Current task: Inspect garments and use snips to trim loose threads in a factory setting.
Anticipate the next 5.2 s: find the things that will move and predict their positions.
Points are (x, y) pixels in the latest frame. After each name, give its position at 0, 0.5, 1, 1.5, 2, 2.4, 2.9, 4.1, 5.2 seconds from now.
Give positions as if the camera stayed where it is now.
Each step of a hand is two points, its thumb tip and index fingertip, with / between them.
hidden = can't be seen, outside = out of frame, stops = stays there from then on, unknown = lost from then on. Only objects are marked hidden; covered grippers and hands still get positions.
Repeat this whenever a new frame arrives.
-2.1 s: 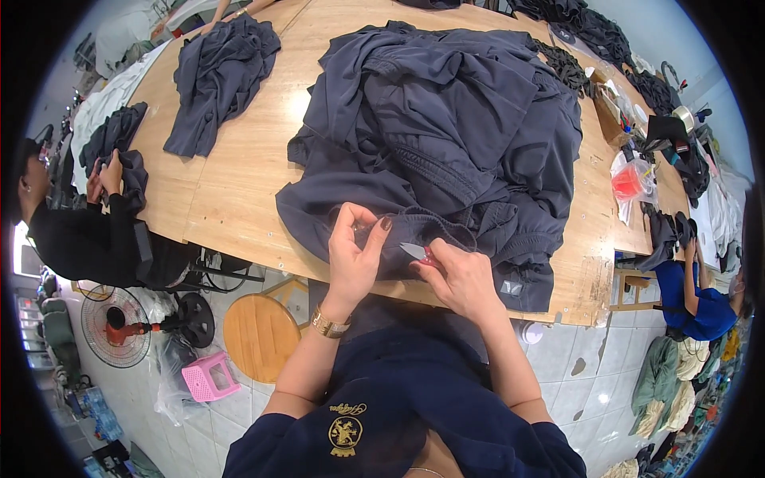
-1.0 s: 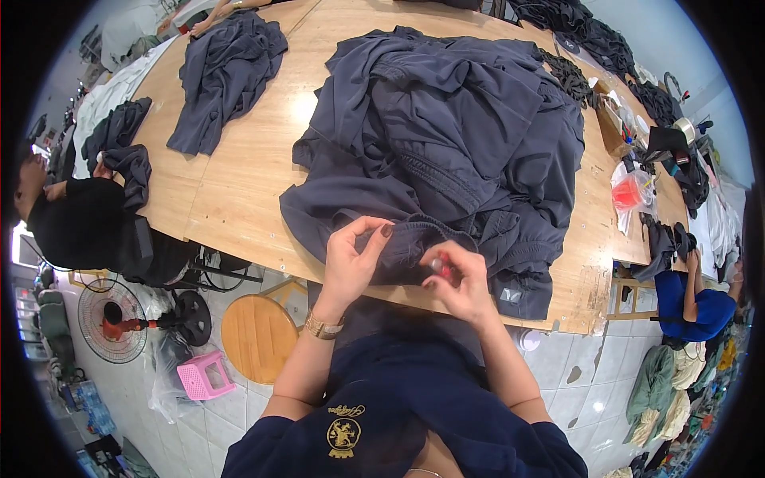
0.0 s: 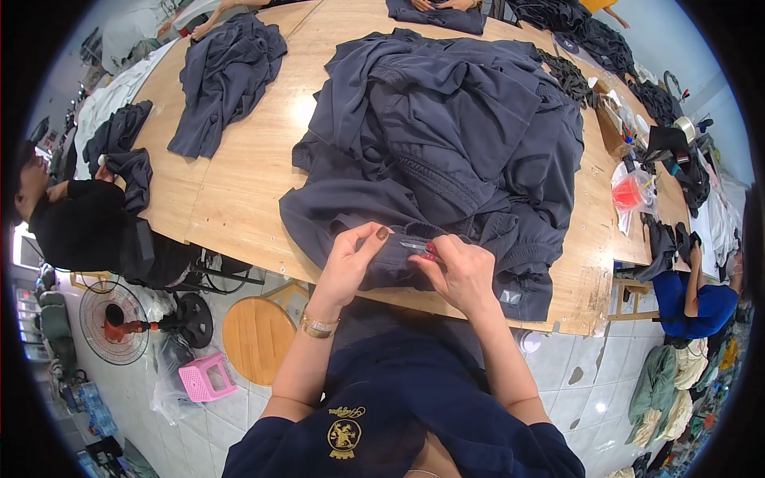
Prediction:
red-handled thread snips: (424, 249) (426, 251) (460, 234) (452, 233) (455, 236) (446, 258) (430, 254) (464, 244) (406, 265)
left hand: (382, 231)/(394, 238) (390, 235)/(397, 244) (396, 235)/(396, 240) (402, 245)/(404, 240) (407, 249)/(408, 241) (404, 238)/(404, 233) (394, 228)/(390, 224) (380, 222)/(374, 217) (382, 221)/(375, 212)
right hand: (411, 260)/(439, 256) (416, 262)/(441, 258) (433, 244)/(437, 247) (424, 250)/(421, 250) (427, 251)/(423, 251) (423, 269)/(426, 263) (420, 265)/(443, 260) (437, 241)/(441, 241) (400, 269)/(408, 250)

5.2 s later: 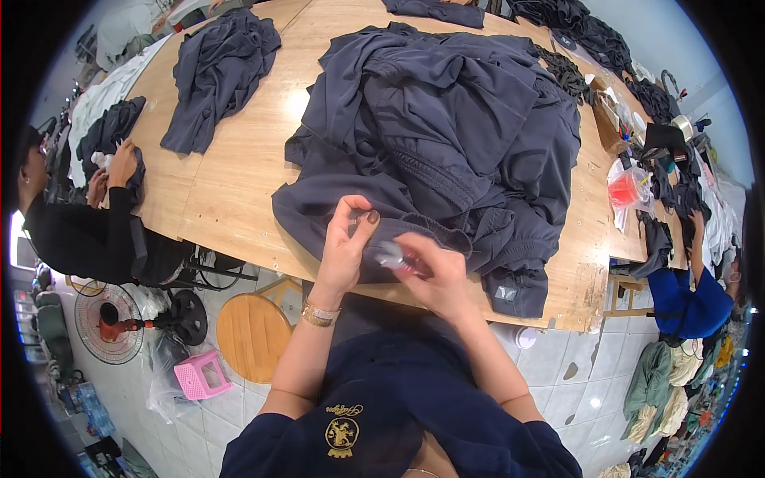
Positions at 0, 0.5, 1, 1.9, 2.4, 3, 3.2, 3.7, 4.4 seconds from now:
red-handled thread snips: (400, 262) (442, 241) (455, 220) (541, 247) (387, 228) (473, 246) (444, 262) (482, 224) (439, 247)
dark gray shorts: (375, 229) (378, 231) (377, 233) (367, 237) (356, 231) (365, 242) (364, 247) (375, 249) (366, 244)
left hand: (376, 217)/(369, 207) (366, 214)/(362, 207) (347, 188)/(341, 190) (333, 189)/(346, 207) (318, 188)/(345, 209) (323, 273)/(314, 262) (359, 292)/(351, 259) (379, 253)/(382, 238) (385, 233)/(387, 246)
right hand: (394, 265)/(403, 246) (426, 243)/(433, 246) (438, 225)/(444, 246) (529, 233)/(518, 246) (372, 229)/(381, 215) (448, 250)/(461, 239) (436, 272)/(445, 250) (460, 228)/(457, 234) (413, 248)/(419, 235)

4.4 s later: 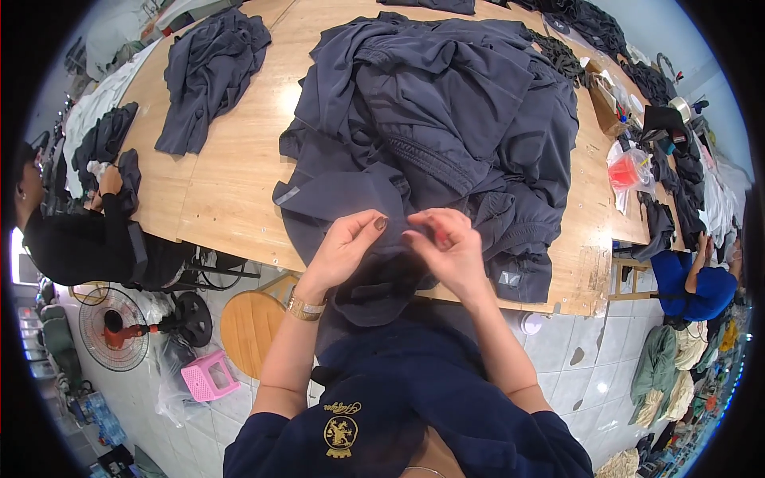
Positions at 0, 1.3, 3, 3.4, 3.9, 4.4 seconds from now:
red-handled thread snips: (440, 233) (416, 242) (425, 234) (419, 224) (408, 223) (420, 230)
left hand: (383, 221)/(386, 234) (375, 241)/(389, 210) (392, 252)/(394, 219) (394, 253)/(396, 214) (397, 249)/(396, 211) (377, 217)/(384, 201)
right hand: (413, 235)/(419, 221) (403, 257)/(430, 246) (414, 249)/(437, 243) (412, 228)/(413, 222) (408, 227)/(410, 217) (414, 243)/(438, 238)

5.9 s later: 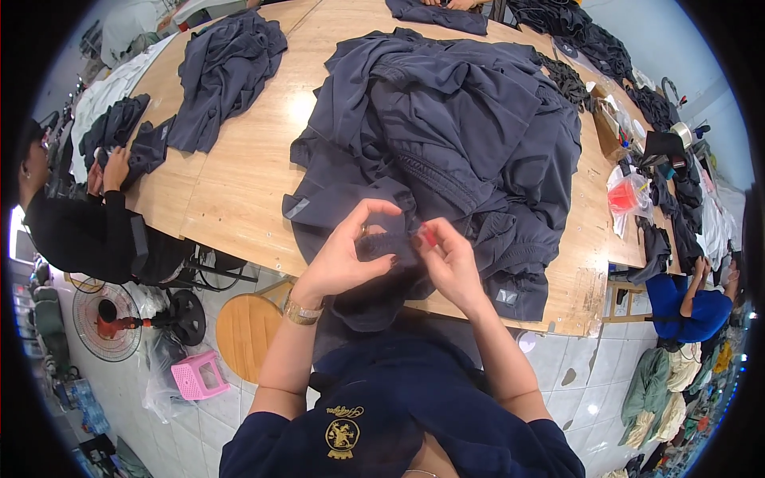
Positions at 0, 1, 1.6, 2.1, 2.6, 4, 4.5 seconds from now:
red-handled thread snips: (427, 237) (424, 257) (420, 256) (460, 236) (478, 231) (471, 208) (475, 209)
dark gray shorts: (373, 247) (373, 248) (374, 249) (374, 246) (388, 253) (375, 248) (379, 257)
left hand: (391, 261)/(397, 216) (390, 260)/(392, 216) (393, 266)/(397, 221) (381, 255)/(384, 213) (358, 216)/(352, 192) (413, 261)/(404, 226) (411, 232)/(409, 228)
right hand: (418, 236)/(420, 239) (418, 269)/(436, 260) (415, 271)/(435, 258) (433, 247)/(458, 242) (450, 251)/(467, 246) (429, 228)/(453, 226) (441, 222)/(459, 225)

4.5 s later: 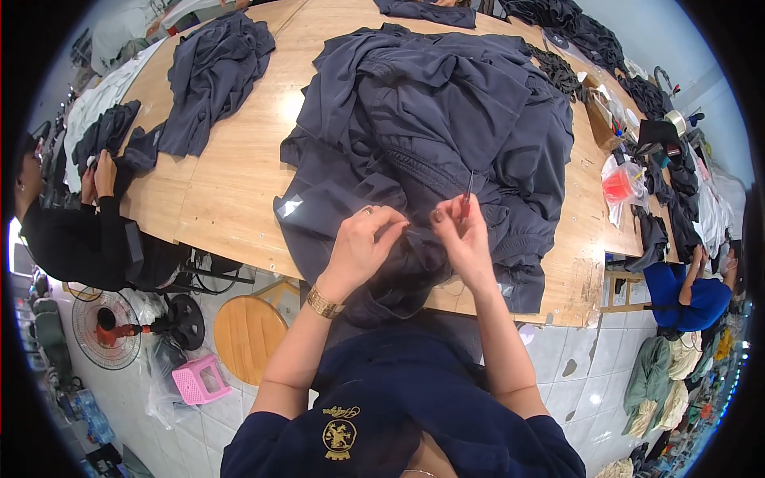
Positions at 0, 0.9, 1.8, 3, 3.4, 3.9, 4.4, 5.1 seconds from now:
red-handled thread snips: (466, 202) (435, 228) (439, 225) (400, 227) (417, 223) (378, 228) (507, 183) (497, 190)
dark gray shorts: (371, 253) (374, 254) (372, 249) (375, 250) (372, 237) (365, 208) (418, 234) (396, 252)
left hand: (403, 227)/(401, 223) (383, 212)/(382, 216) (381, 220)/(383, 234) (374, 207)/(371, 199) (323, 209)/(330, 197) (273, 189)/(256, 206) (385, 248)/(373, 197) (383, 244)/(373, 224)
right hand: (432, 216)/(451, 218) (431, 241)/(453, 241) (416, 235)/(434, 227) (400, 237)/(411, 231) (403, 229)/(424, 225) (357, 243)/(372, 230) (459, 196)/(480, 190) (463, 196)/(478, 200)

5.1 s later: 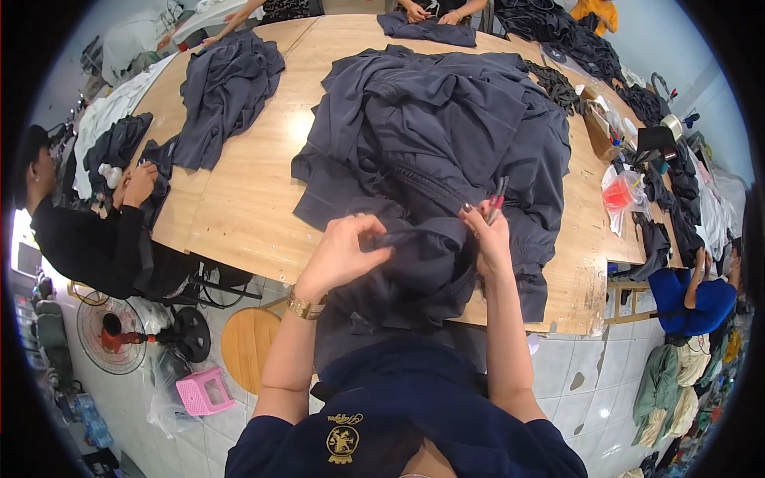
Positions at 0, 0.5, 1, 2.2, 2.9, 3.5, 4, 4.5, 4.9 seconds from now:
red-handled thread snips: (496, 202) (448, 248) (483, 215) (488, 226) (465, 219) (469, 228) (459, 221) (445, 219) (471, 223)
dark gray shorts: (400, 263) (382, 261) (400, 255) (399, 254) (409, 279) stops
left hand: (388, 255)/(379, 237) (369, 230)/(356, 230) (332, 227)/(324, 204) (381, 188)/(391, 187) (434, 250)/(436, 220) (413, 251)/(412, 246) (418, 267)/(416, 258) (418, 251)/(418, 235) (411, 253)/(413, 247)
right hand: (464, 209)/(479, 213) (429, 261)/(452, 254) (470, 229)/(472, 219) (459, 239)/(471, 238) (454, 234)/(451, 225) (440, 235)/(458, 241) (428, 242)/(449, 238) (429, 233)/(443, 223) (448, 239)/(462, 235)

